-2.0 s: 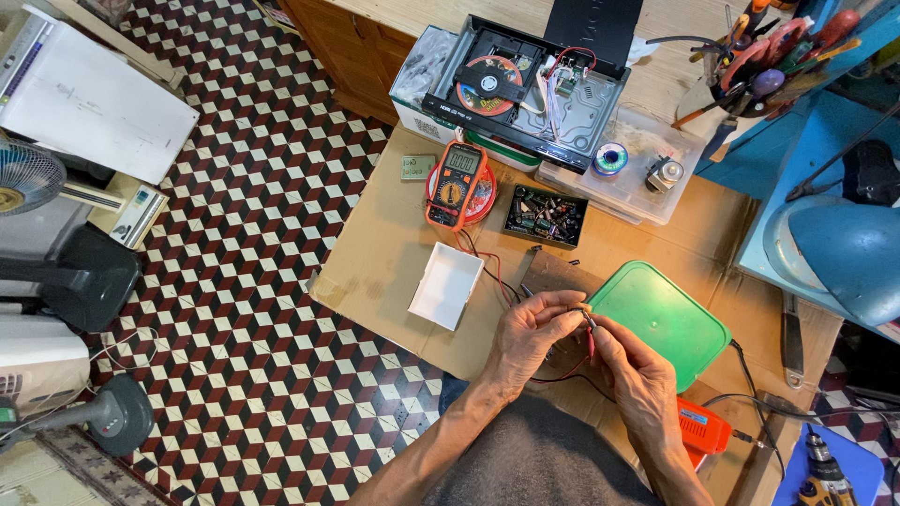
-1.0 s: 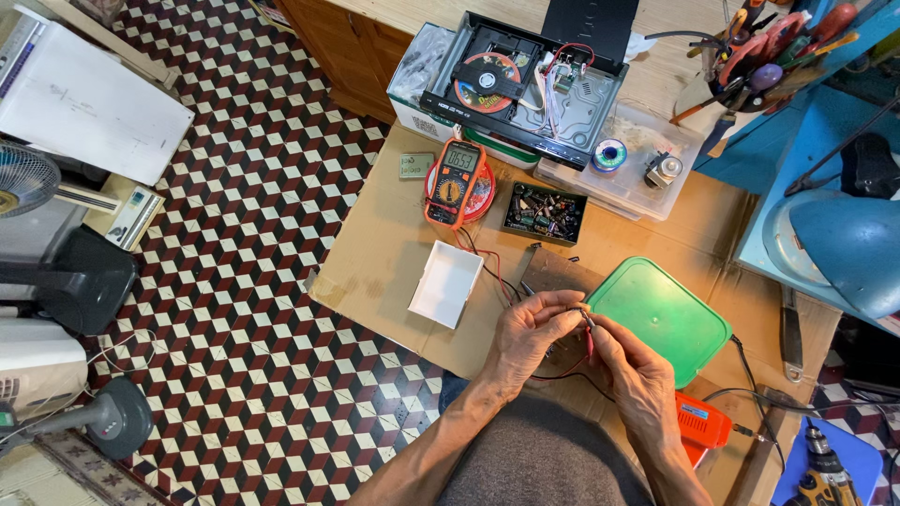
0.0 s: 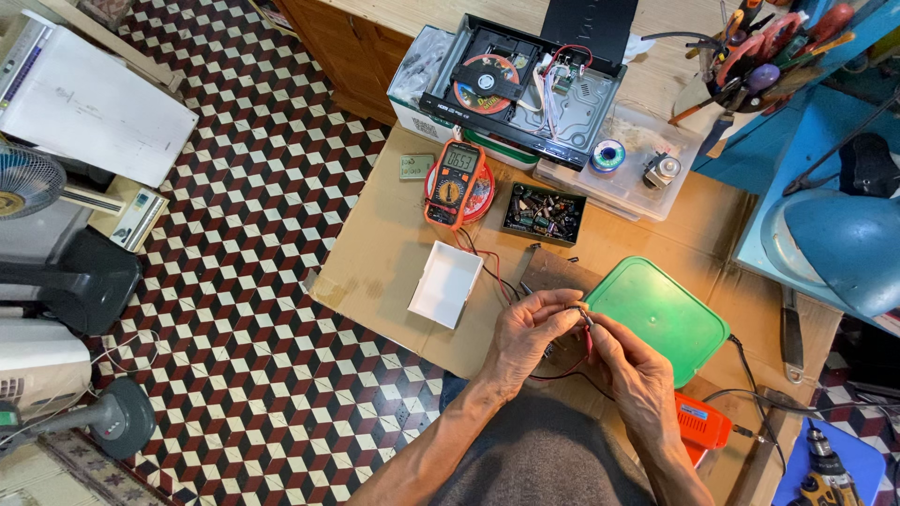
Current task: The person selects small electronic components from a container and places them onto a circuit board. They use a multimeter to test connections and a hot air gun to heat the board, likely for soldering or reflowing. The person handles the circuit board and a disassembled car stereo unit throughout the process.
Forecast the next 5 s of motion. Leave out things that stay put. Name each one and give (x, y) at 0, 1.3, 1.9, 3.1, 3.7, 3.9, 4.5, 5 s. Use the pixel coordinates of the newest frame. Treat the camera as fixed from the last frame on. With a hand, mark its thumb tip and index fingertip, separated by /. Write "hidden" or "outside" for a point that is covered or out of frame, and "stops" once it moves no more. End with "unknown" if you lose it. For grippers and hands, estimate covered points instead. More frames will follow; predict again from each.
small blue circuit board: hidden (536, 354) (536, 354) (536, 354) (533, 328) (531, 332) (665, 342) (684, 339)
small capacitor: (582, 306) hidden hidden hidden hidden hidden (599, 278) (640, 303)
red multimeter probe: (589, 342) (540, 276) stops
black multimeter probe: (595, 326) hidden hidden (549, 232) stops
left hand: (571, 315)/(576, 297) (522, 291)/(530, 284) (545, 281)/(552, 281) (524, 278)/(529, 283) (525, 283)/(530, 289) (524, 281)/(531, 288) (585, 272)/(593, 269) (631, 303)/(634, 302)
right hand: (602, 333)/(590, 318) (697, 341)/(697, 319) (663, 300)/(671, 287) (523, 392)/(550, 371) (523, 350)/(537, 336) (522, 350)/(537, 335) (701, 348)/(658, 318) (700, 337)/(682, 312)

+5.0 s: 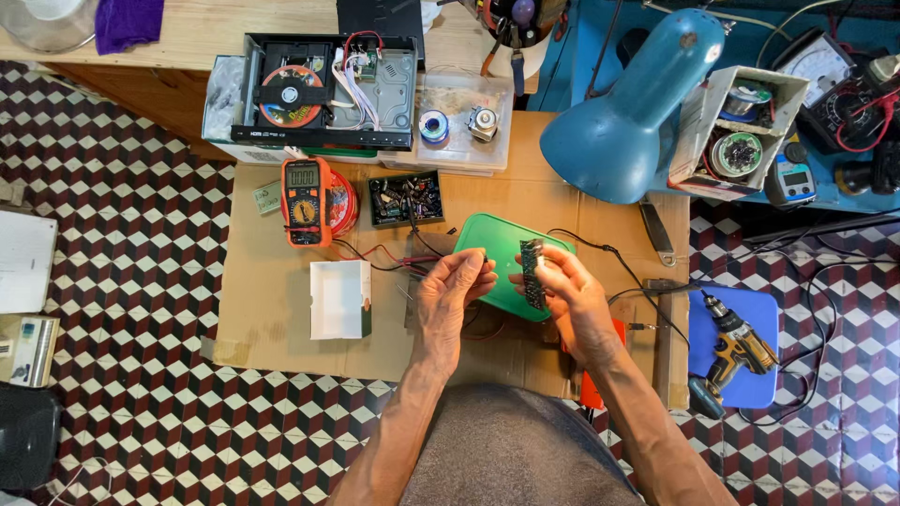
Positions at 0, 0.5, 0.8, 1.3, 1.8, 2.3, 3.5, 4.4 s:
small blue circuit board: (533, 273) (576, 279) (548, 267) (531, 269) (532, 262) (533, 264) (535, 269) (537, 270)
small capacitor: (485, 257) (535, 252) (498, 252) (502, 259) hidden hidden (566, 253) (551, 253)
left hand: (474, 261)/(484, 257) (526, 258)/(528, 243) (493, 259)/(492, 245) (503, 274)/(494, 250) (560, 309)/(555, 257) (527, 281)/(520, 244) (529, 257)/(540, 250) (534, 263)/(532, 248)
right hand: (543, 267)/(532, 247) (606, 267)/(564, 256) (535, 289)/(565, 236) (562, 275)/(563, 252) (567, 297)/(556, 285) (599, 295)/(594, 282) (586, 259)/(578, 248) (565, 258)/(573, 235)

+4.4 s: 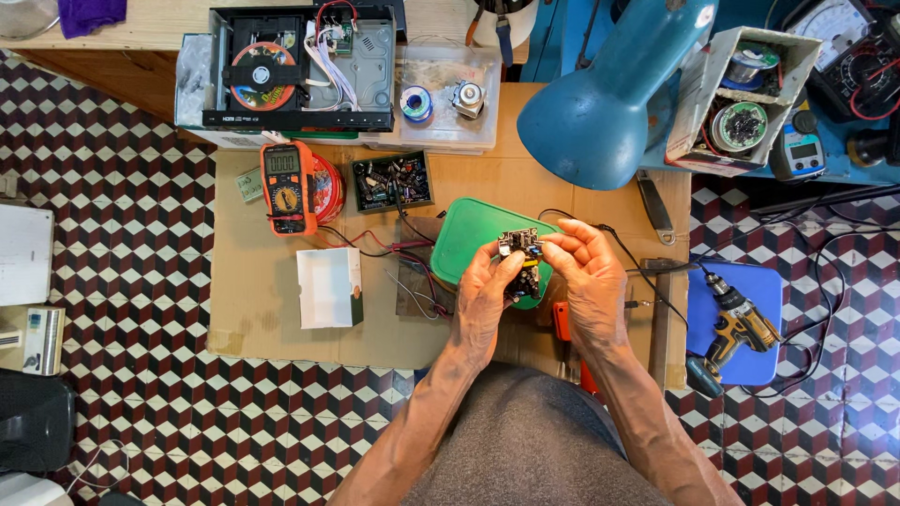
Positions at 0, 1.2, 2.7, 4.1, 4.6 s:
left hand: (517, 256)/(517, 239) (528, 269)/(524, 246) (520, 272)/(518, 251) (525, 275)/(528, 251) (525, 274)/(523, 260)
right hand: (551, 249)/(561, 223) (545, 254)/(558, 233) (539, 257)/(544, 246) (534, 265)/(550, 249) (529, 279)/(549, 266)

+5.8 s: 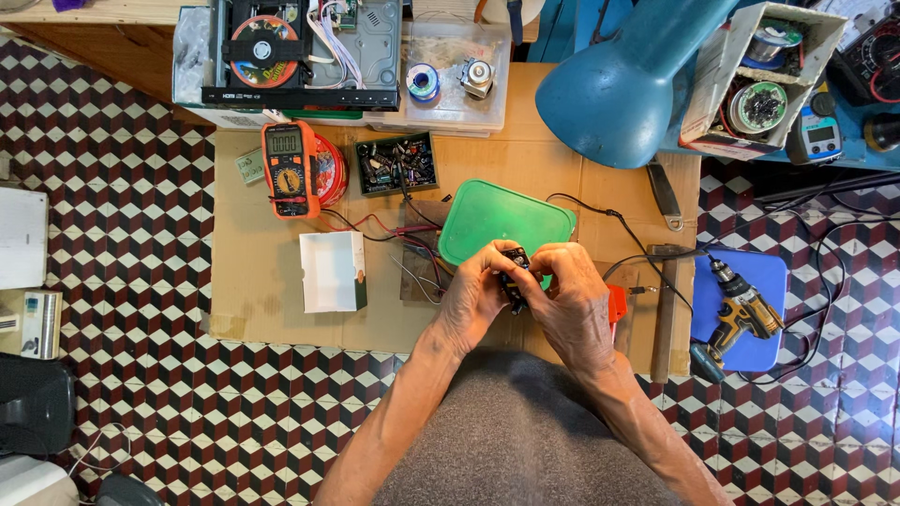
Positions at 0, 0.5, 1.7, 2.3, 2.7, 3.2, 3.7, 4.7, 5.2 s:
small blue circuit board: (515, 277) (510, 267) (511, 258) (514, 254) (513, 252) (521, 250) (537, 253) (560, 220) (557, 230)
left hand: (506, 260)/(515, 249) (521, 259)/(523, 243) (517, 237)/(524, 217) (525, 261)/(506, 228) (521, 265)/(504, 228) (507, 250)/(508, 230) (518, 247)/(519, 227) (544, 231)/(540, 213) (547, 234)/(541, 220)
right hand: (511, 270)/(535, 266) (554, 274)/(544, 263) (532, 269)/(528, 259) (531, 267)/(527, 252) (523, 270)/(526, 248) (510, 284)/(522, 250) (533, 252)/(552, 227) (552, 243)/(570, 190) (560, 248)/(559, 213)

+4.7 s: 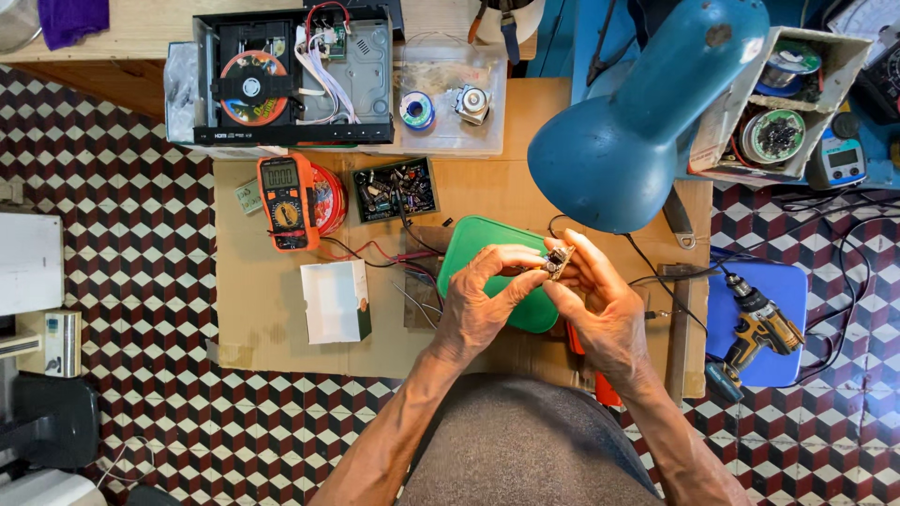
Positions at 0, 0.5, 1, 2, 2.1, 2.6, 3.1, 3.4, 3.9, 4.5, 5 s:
small blue circuit board: (558, 263) (555, 272) (567, 287) (560, 285) (559, 285) (558, 286) (558, 287) (556, 287) (557, 287) (549, 296) (550, 304)
left hand: (541, 277)/(537, 258) (544, 282)/(538, 270) (550, 287)/(552, 266) (567, 293)/(560, 281) (567, 294)/(560, 281) (563, 294)/(557, 282) (560, 294)/(555, 282) (559, 294)/(554, 280) (559, 293)/(554, 280) (552, 286)/(547, 277) (549, 286)/(548, 277)
right hand: (551, 286)/(568, 229) (560, 288)/(558, 247) (595, 267)/(557, 248) (594, 274)/(550, 252) (593, 273)/(549, 251) (590, 275)/(549, 253) (589, 276)/(549, 253) (587, 276)/(549, 252) (587, 277)/(547, 254) (575, 274)/(545, 268) (572, 276)/(547, 271)

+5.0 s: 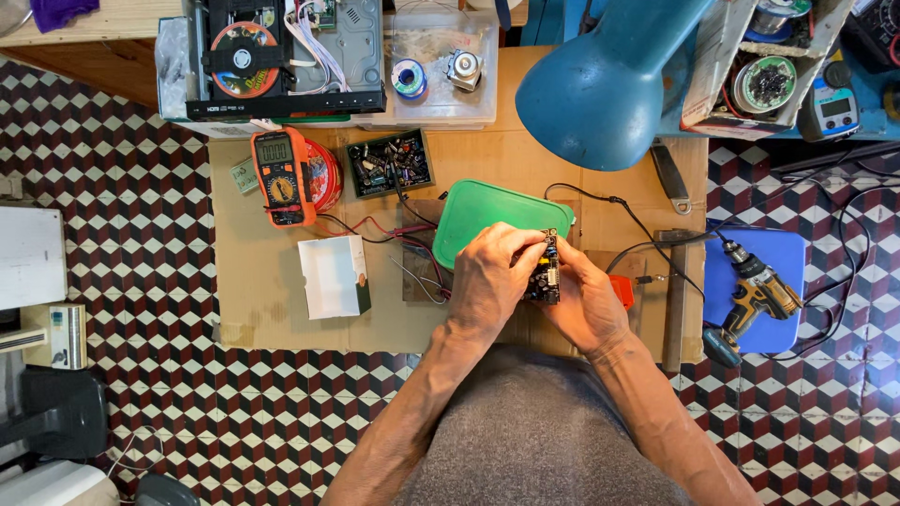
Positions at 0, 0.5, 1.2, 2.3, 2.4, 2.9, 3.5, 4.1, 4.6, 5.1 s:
small blue circuit board: (543, 267) (544, 267) (539, 258) (534, 251) (539, 253) (538, 256) (540, 263) (529, 265) (522, 265) (535, 265)
left hand: (540, 245)/(539, 237) (544, 249)/(542, 239) (530, 249)/(531, 233) (525, 270)/(526, 237) (525, 272)/(527, 241) (522, 275)/(527, 245) (532, 278)/(538, 251) (527, 278)/(534, 250) (523, 280)/(530, 250) (529, 279)/(539, 255)
right hand: (565, 238)/(540, 234) (567, 245)/(541, 230) (551, 249)/(554, 221) (530, 276)/(564, 230) (528, 278)/(565, 231) (526, 285)/(563, 243) (544, 287)/(564, 246) (562, 278)/(568, 246) (559, 272)/(562, 247) (556, 279)/(569, 256)

